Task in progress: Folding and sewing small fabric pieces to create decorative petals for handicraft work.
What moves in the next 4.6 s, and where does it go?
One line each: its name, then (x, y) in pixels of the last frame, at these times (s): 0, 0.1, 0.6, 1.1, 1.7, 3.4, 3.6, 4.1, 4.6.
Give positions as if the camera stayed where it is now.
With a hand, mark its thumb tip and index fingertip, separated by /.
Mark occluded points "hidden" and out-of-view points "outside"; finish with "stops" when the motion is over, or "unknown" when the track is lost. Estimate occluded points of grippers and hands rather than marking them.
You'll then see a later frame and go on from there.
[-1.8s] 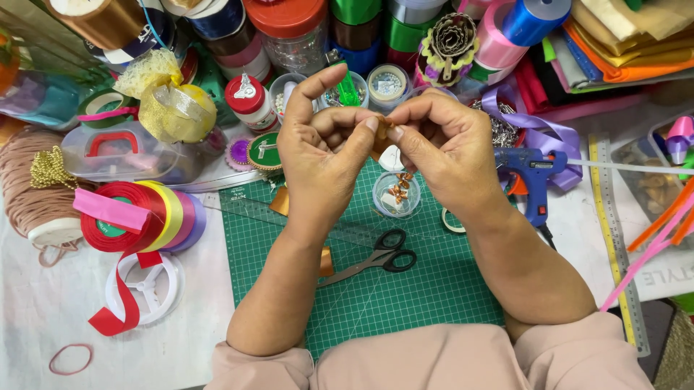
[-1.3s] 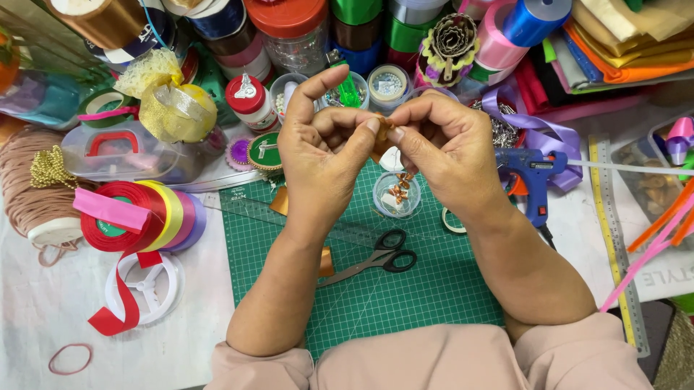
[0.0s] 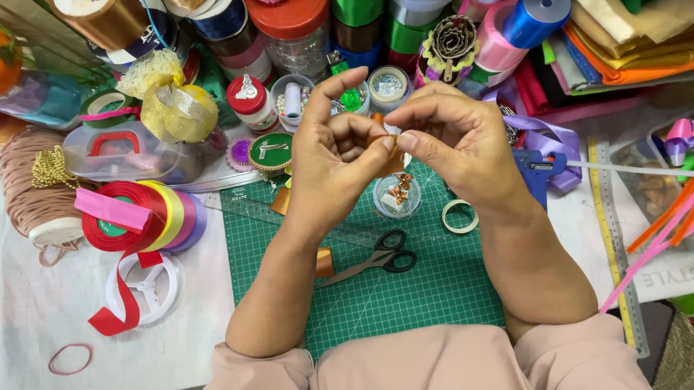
brown satin ribbon piece: (389, 155) (395, 166) (411, 130) (396, 136) (322, 112) (360, 122) (365, 124) stops
sewing needle with white thread: (390, 135) (390, 140) (431, 109) (572, 65) hidden (645, 32) (574, 59) (411, 123) (488, 77)
left hand: (393, 137)/(363, 75) (399, 147)/(375, 78) (408, 139)/(377, 76) (387, 142)/(358, 71) (309, 120)/(276, 52) (348, 131)/(295, 48) (353, 132)/(299, 49) stops
right hand: (397, 137)/(389, 120) (391, 140)/(392, 136) (436, 88)/(438, 90) (617, 29)/(600, 46) unknown

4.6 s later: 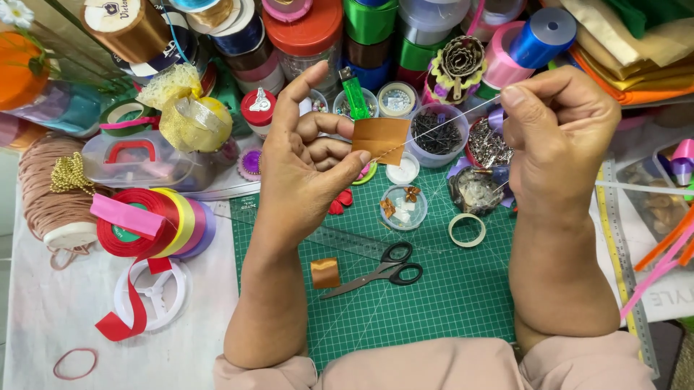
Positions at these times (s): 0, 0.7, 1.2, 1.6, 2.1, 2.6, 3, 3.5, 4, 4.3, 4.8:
brown satin ribbon piece: (381, 140) (373, 139) (383, 142) (393, 129) (382, 141) (376, 143) (376, 147) (374, 141) (394, 141) stops
sewing needle with white thread: (497, 97) (550, 77) hidden hidden hidden hidden hidden hidden hidden hidden hidden
left hand: (367, 151)/(320, 71) (361, 147)/(311, 67) (371, 152)/(325, 72) (387, 148)/(346, 75) (399, 149)/(351, 74) (388, 152)/(336, 70) (385, 156)/(339, 69) (388, 148)/(340, 72) (397, 148)/(357, 78) (387, 142)/(348, 74) (399, 151)/(355, 75)
right hand: (510, 90)/(516, 101) (563, 71)/(569, 84) (427, 152)/(419, 122) (414, 144)/(417, 146) (407, 148)/(413, 151) (411, 147)/(415, 155) (419, 145)/(423, 153) (418, 147)/(421, 153) (413, 148)/(414, 146) (417, 143)/(419, 147) (413, 143)/(418, 151)

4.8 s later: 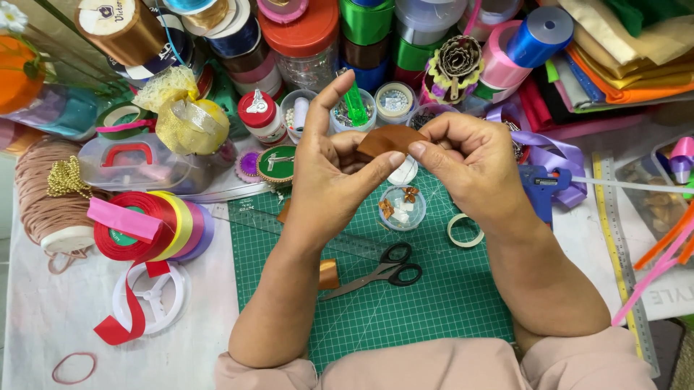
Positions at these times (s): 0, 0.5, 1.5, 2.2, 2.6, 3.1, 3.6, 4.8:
brown satin ribbon piece: (390, 141) (379, 136) (370, 125) (372, 129) (372, 129) (373, 129) (371, 132) (370, 136)
sewing needle with white thread: hidden (421, 137) (392, 137) (393, 140) stops
left hand: (397, 152)/(351, 75) (391, 144)/(345, 76) (379, 132)/(327, 74) (382, 132)/(335, 73) (383, 134)/(335, 74) (382, 135)/(334, 75) (381, 135)/(336, 74) (385, 135)/(342, 74)
right hand: (411, 143)/(416, 151) (425, 134)/(412, 139) (396, 145)/(393, 135) stops

